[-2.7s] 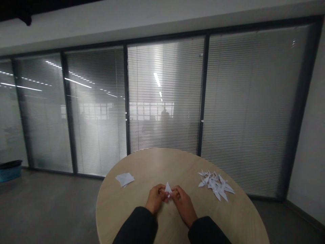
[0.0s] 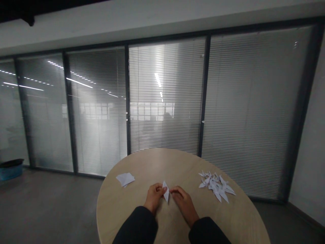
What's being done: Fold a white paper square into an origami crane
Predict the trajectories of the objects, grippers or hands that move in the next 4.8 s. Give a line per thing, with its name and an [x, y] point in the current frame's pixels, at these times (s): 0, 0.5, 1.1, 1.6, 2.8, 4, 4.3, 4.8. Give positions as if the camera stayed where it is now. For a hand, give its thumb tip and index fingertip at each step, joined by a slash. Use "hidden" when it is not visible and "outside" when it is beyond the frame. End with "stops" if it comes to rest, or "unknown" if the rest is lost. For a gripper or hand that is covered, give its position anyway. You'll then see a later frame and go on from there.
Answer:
partly folded white paper: [166, 191] [168, 195] [171, 193] [173, 194] [168, 192] [167, 195] [168, 193] [170, 194]
left hand: [169, 187]/[166, 191] [170, 191]/[168, 193] [174, 196]/[169, 193] [176, 199]/[173, 198] [166, 185]/[164, 185] [167, 185]/[167, 195] [174, 198]/[171, 193] [175, 197]/[173, 197]
right hand: [171, 193]/[170, 193] [170, 193]/[172, 200] [173, 190]/[173, 196] [175, 189]/[175, 195] [169, 195]/[166, 191] [169, 192]/[167, 197] [173, 190]/[171, 194] [177, 189]/[175, 194]

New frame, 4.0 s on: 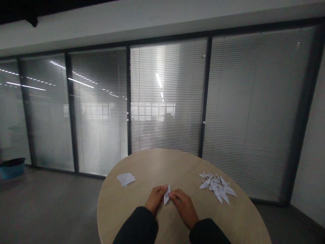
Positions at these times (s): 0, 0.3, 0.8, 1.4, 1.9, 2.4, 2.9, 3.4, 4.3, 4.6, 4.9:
partly folded white paper: [167, 195] [169, 194] [171, 195] [171, 199] [171, 199] [171, 201] [172, 202] [169, 195] stops
left hand: [168, 186]/[168, 196] [175, 198]/[171, 193] [175, 198]/[173, 198] [174, 192]/[175, 199] [174, 193]/[173, 200] [175, 197]/[174, 203] [174, 197]/[172, 200] [170, 190]/[168, 194] [171, 190]/[172, 192] [172, 190]/[173, 192] [170, 188]/[170, 192]
right hand: [170, 193]/[168, 198] [174, 190]/[171, 195] [177, 189]/[175, 195] [177, 190]/[176, 197] [173, 190]/[173, 196] [174, 190]/[173, 196] [174, 191]/[173, 197] [171, 193]/[171, 200] [167, 198]/[166, 197] [166, 199]/[166, 208] [166, 200]/[164, 205]

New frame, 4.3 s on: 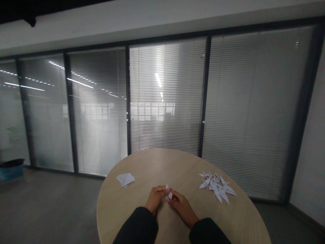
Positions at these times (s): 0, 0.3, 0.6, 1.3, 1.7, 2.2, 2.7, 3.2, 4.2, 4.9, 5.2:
left hand: [171, 190]/[172, 192] [172, 190]/[173, 192] [170, 188]/[170, 192] [164, 183]/[164, 189] [163, 182]/[164, 187] [169, 186]/[166, 186] [169, 190]/[165, 191] [170, 191]/[170, 193] [170, 190]/[171, 192] [172, 194]/[172, 192] [172, 193]/[172, 192]
right hand: [166, 198]/[166, 197] [166, 199]/[166, 208] [166, 200]/[163, 205] [169, 192]/[168, 200] [171, 191]/[172, 201] [172, 192]/[174, 203] [170, 197]/[167, 194] [171, 196]/[168, 196] [173, 192]/[172, 193] [173, 192]/[176, 190] [173, 192]/[174, 189]

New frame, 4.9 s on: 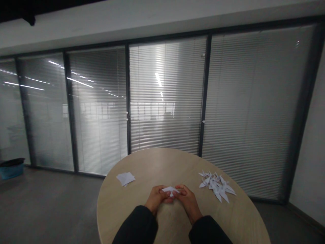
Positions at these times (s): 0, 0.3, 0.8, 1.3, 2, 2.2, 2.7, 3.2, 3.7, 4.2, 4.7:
left hand: [172, 193]/[172, 191] [172, 192]/[172, 191] [173, 192]/[173, 194] [173, 192]/[172, 193] [172, 193]/[171, 194] [172, 190]/[171, 194] [172, 191]/[173, 191] [171, 189]/[170, 191] [171, 189]/[170, 189] [170, 189]/[167, 186] [171, 189]/[166, 186]
right hand: [173, 191]/[176, 189] [173, 191]/[174, 188] [174, 190]/[171, 188] [174, 191]/[169, 188] [174, 192]/[170, 193] [174, 190]/[172, 192] [175, 191]/[171, 192] [174, 191]/[170, 192] [172, 190]/[171, 192] stops

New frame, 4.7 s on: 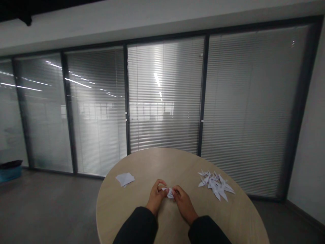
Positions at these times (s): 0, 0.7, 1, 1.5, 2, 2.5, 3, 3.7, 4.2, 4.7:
partly folded white paper: [170, 193] [170, 191] [170, 191] [170, 188] [171, 187] [171, 188] [171, 188] [169, 186] [169, 189] [168, 190]
left hand: [170, 189]/[165, 186] [170, 189]/[168, 188] [170, 189]/[167, 189] [169, 186]/[170, 186] [168, 185]/[170, 186] [169, 186]/[170, 187] [170, 186]/[171, 187] [167, 185]/[164, 180] [171, 192]/[169, 185] [171, 193]/[170, 190]
right hand: [172, 190]/[172, 193] [173, 189]/[170, 186] [172, 190]/[169, 188] [174, 188]/[170, 186] [176, 187]/[170, 186] [175, 188]/[171, 187] [175, 188]/[171, 191] [174, 189]/[172, 184] [173, 188]/[171, 188] [173, 190]/[172, 189]

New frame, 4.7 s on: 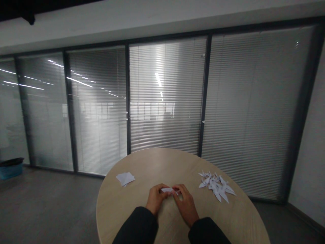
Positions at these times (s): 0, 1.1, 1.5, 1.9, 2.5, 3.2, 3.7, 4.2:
right hand: [173, 190]/[172, 189] [174, 191]/[168, 188] [174, 190]/[169, 190] [173, 192]/[169, 191] [172, 190]/[170, 191] [172, 191]/[172, 196] [174, 189]/[172, 187] [174, 190]/[171, 191]

